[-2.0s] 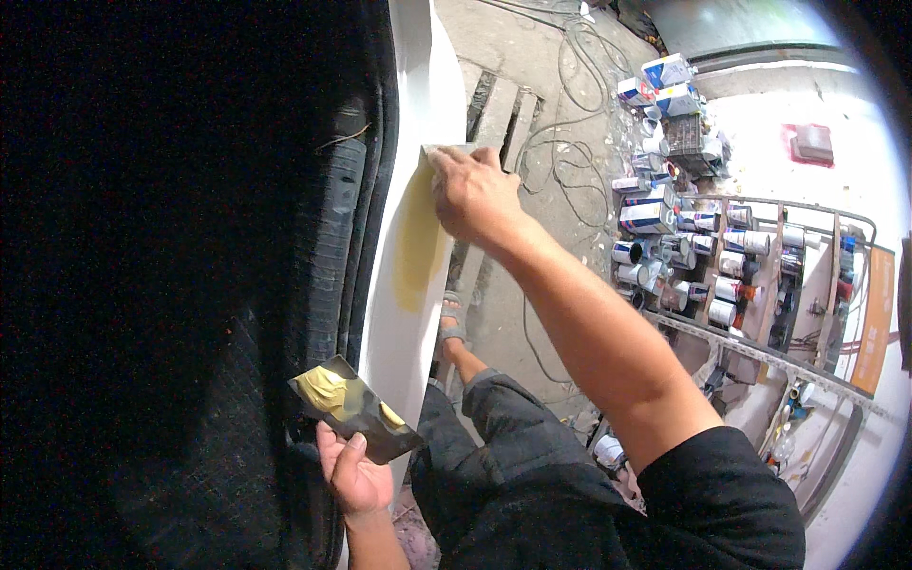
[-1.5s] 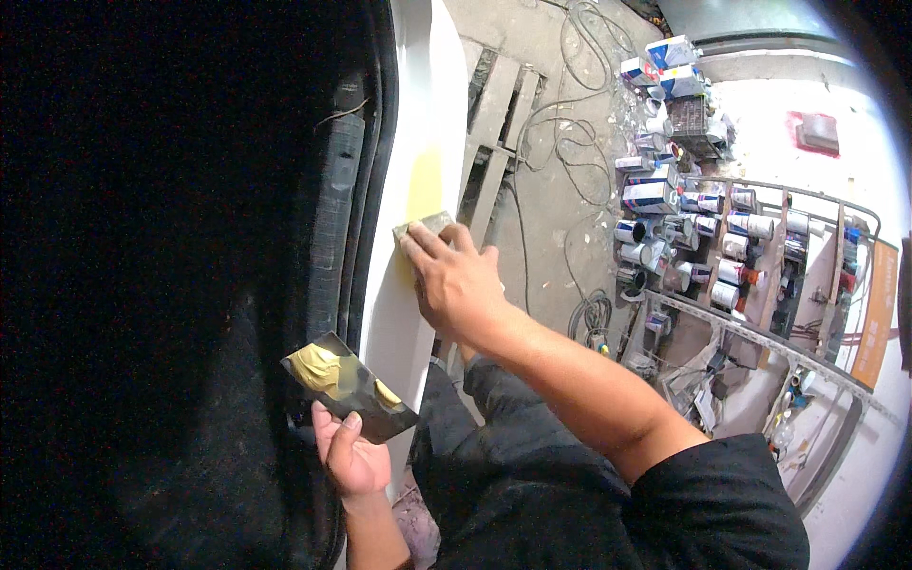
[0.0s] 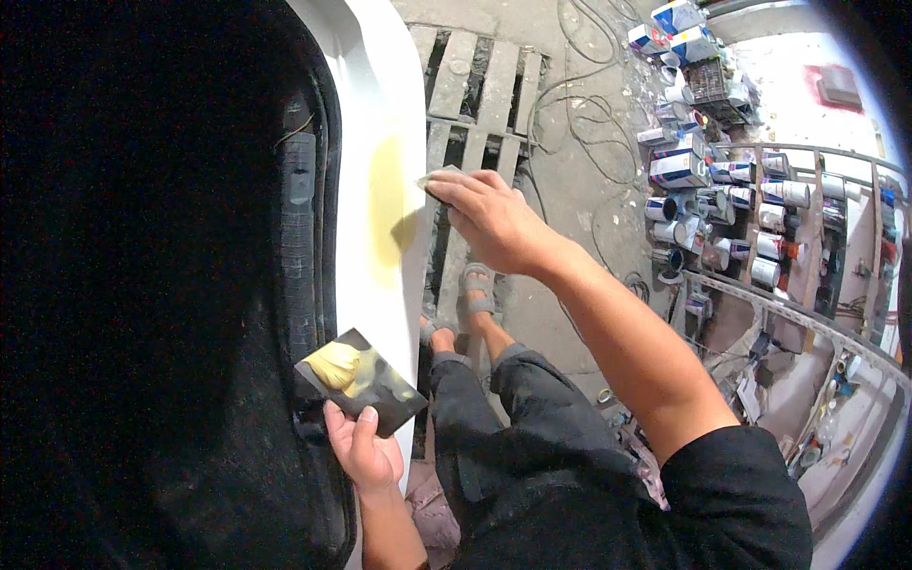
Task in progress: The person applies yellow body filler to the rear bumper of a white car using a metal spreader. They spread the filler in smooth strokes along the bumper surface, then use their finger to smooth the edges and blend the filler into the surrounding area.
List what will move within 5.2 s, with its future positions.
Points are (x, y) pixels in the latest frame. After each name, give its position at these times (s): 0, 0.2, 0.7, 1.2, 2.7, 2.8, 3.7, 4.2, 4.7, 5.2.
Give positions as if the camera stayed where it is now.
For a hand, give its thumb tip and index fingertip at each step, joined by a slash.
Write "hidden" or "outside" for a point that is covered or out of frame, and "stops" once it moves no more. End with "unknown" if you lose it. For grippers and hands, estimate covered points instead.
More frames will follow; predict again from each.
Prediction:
metal palette with yellow filler: (361, 382) (379, 396) (386, 397) (374, 395) (367, 327) (360, 329) (357, 360) (349, 356) (343, 358) (355, 356)
metal spreader: (449, 185) (446, 157) (452, 161) (452, 173) (459, 295) (465, 286) (426, 148) (429, 218) (428, 274) (430, 312)
left hand: (372, 408)/(343, 368) (392, 426)/(362, 387) (401, 427)/(372, 386) (385, 425)/(360, 384) (387, 373)/(361, 336) (382, 373)/(358, 339) (377, 397)/(339, 354) (367, 394)/(331, 351) (359, 394)/(323, 350) (361, 389)/(334, 342)
right hand: (458, 215)/(432, 183) (450, 195)/(422, 167) (447, 191)/(419, 167) (454, 216)/(424, 187) (466, 342)/(427, 321) (470, 337)/(432, 316) (428, 160)/(419, 148) (426, 245)/(417, 216) (421, 310)/(415, 275) (432, 351)/(422, 315)

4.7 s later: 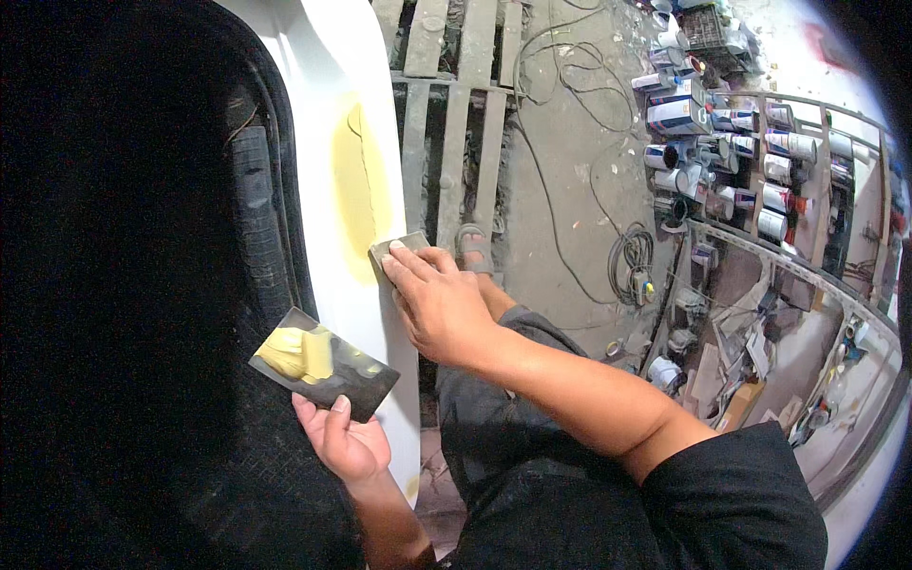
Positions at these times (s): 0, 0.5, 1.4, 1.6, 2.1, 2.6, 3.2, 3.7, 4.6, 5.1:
metal palette with yellow filler: (323, 365) (336, 361) (322, 397) (324, 391) (339, 369) (341, 359) (343, 356) (346, 354) (390, 369) (346, 379)
metal spreader: (406, 256) (412, 301) (406, 315) (392, 254) (421, 220) (408, 155) (403, 142) (427, 310) (448, 357) (426, 303)
left hand: (345, 403)/(302, 357) (346, 398)/(313, 347) (338, 429)/(293, 384) (341, 426)/(296, 381) (351, 400)/(312, 354) (355, 390)/(313, 344) (356, 386)/(317, 342) (358, 383)/(323, 336) (390, 394)/(377, 348) (358, 405)/(324, 367)
right hand: (402, 298)/(392, 259) (419, 345)/(403, 305) (408, 351)/(404, 321) (394, 291)/(392, 261) (446, 264)/(429, 232) (419, 193)/(401, 168) (415, 178)/(393, 160) (444, 345)/(417, 323) (447, 347)/(420, 318) (453, 339)/(422, 315)

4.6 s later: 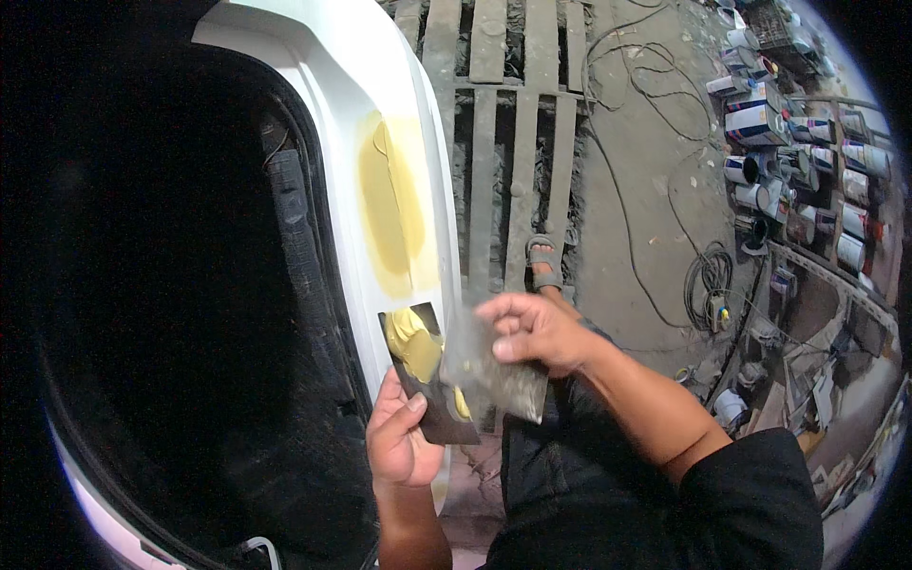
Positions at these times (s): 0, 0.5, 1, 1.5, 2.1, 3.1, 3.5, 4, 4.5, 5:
metal palette with yellow filler: (426, 372) (371, 375) (372, 389) (352, 384) (360, 385) (361, 386) (342, 375) (358, 378) (359, 384) (361, 385)
metal spreader: (496, 368) (479, 302) (470, 320) (458, 143) (403, 125) (438, 297) (451, 312) (394, 99) (404, 208) (428, 320)
left hand: (420, 399)/(416, 347) (379, 405)/(349, 358) (377, 418)/(351, 373) (360, 410)/(330, 368) (366, 410)/(343, 373) (365, 412)/(343, 371) (351, 402)/(322, 365) (371, 406)/(337, 368) stops
right hand: (495, 355)/(470, 319) (507, 347)/(472, 315) (497, 364)/(460, 333) (466, 198)/(440, 154) (415, 165)/(394, 134) (445, 347)/(416, 307) (479, 360)/(440, 331) (404, 130)/(387, 99) (408, 252)/(390, 210) (443, 379)/(411, 339)

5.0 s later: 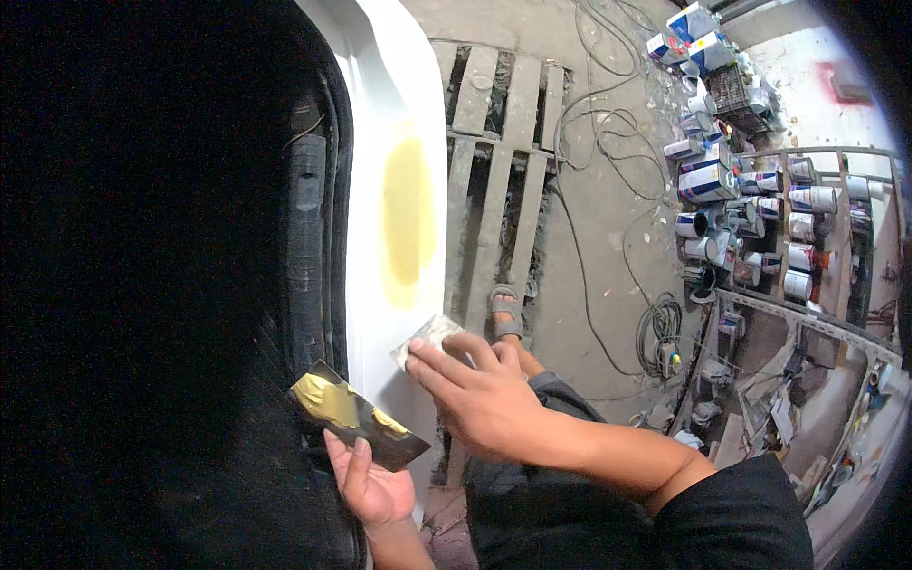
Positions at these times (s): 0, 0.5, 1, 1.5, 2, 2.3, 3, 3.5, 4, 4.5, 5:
metal palette with yellow filler: (356, 415) (369, 412) (368, 408) (378, 405) (365, 412) (363, 413) (370, 407) (368, 410) (368, 411) (398, 436) outside
metal spreader: (435, 346) (476, 140) (449, 219) (452, 341) (464, 145) (443, 153) (452, 411) (446, 160) (442, 429) (512, 499) (665, 516)
left hand: (362, 441)/(333, 398) (381, 439)/(341, 389) (378, 437)/(343, 389) (383, 432)/(354, 383) (373, 436)/(339, 391) (371, 436)/(337, 395) (383, 434)/(353, 385) (377, 436)/(342, 391) (383, 441)/(348, 390) (394, 468)/(389, 403) outside
right hand: (447, 407)/(418, 364) (469, 194)/(449, 148) (458, 271)/(432, 227) (470, 407)/(443, 363) (466, 190)/(447, 156) (453, 194)/(430, 163) (500, 455)/(459, 428) (455, 206)/(429, 166) (484, 456)/(449, 422) (522, 497)/(490, 453) (691, 509)/(683, 471)

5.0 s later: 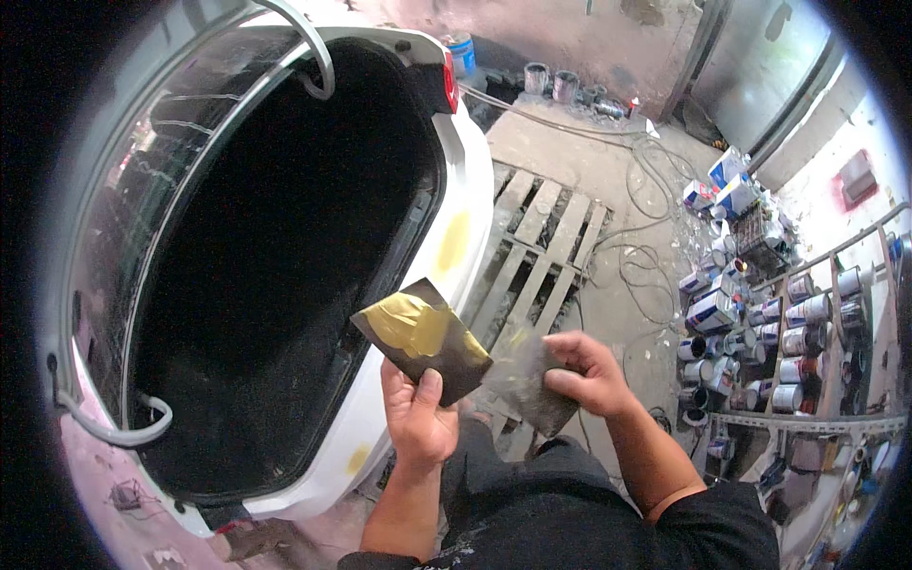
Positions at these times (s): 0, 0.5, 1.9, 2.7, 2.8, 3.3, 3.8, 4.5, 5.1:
metal palette with yellow filler: (423, 341) (500, 435) (328, 520) (357, 507) (345, 508) (330, 510) (352, 525) (355, 549) (355, 547)
metal spreader: (532, 379) (575, 476) (369, 504) (387, 465) (381, 470) (380, 459) (376, 465) (338, 478) (354, 451)
left hand: (440, 381)/(409, 331) (488, 494)/(492, 460) (350, 545)/(332, 528) (355, 521)/(350, 496) (342, 524)/(339, 500) (328, 522)/(325, 504) (347, 536)/(346, 518) (351, 558)/(351, 545) (350, 555)/(351, 542)
right hand: (548, 378)/(539, 343) (596, 459)/(570, 416) (410, 525)/(369, 527) (389, 473)/(380, 448) (379, 477)/(375, 451) (379, 472)/(372, 449) (375, 473)/(364, 454) (345, 498)/(331, 486) (362, 473)/(348, 459)

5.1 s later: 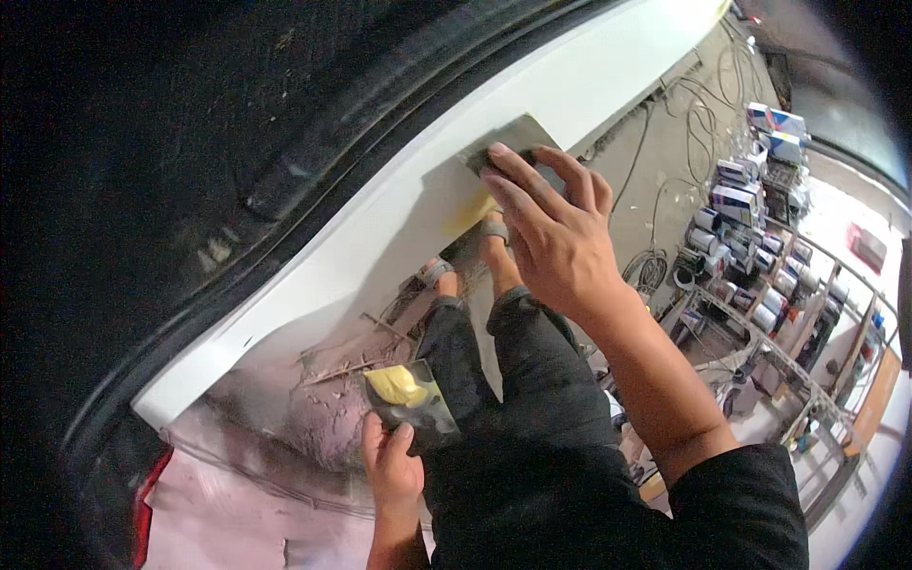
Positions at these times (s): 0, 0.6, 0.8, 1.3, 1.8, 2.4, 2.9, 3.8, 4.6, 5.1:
metal palette with yellow filler: (409, 406) (419, 399) (419, 399) (419, 399) (420, 399) (412, 403) (425, 398) (487, 389) (422, 436) (396, 459)
metal spreader: (520, 160) (513, 147) (528, 156) (499, 171) (469, 199) (536, 169) (552, 123) (530, 286) (408, 365) (378, 393)
left hand: (405, 429)/(394, 395) (417, 419)/(408, 393) (417, 422)/(408, 396) (419, 422)/(412, 398) (419, 425)/(413, 396) (411, 426)/(397, 390) (423, 422)/(408, 383) (470, 416)/(459, 347) (407, 456)/(397, 406) (377, 473)/(366, 423)
right hand: (517, 222)/(493, 179) (494, 212)/(471, 166) (493, 223)/(477, 165) (471, 246)/(444, 187) (441, 263)/(415, 216) (512, 229)/(489, 183) (539, 173)/(510, 131) (578, 308)/(504, 273) (464, 193)/(510, 88) (389, 266)/(422, 157)

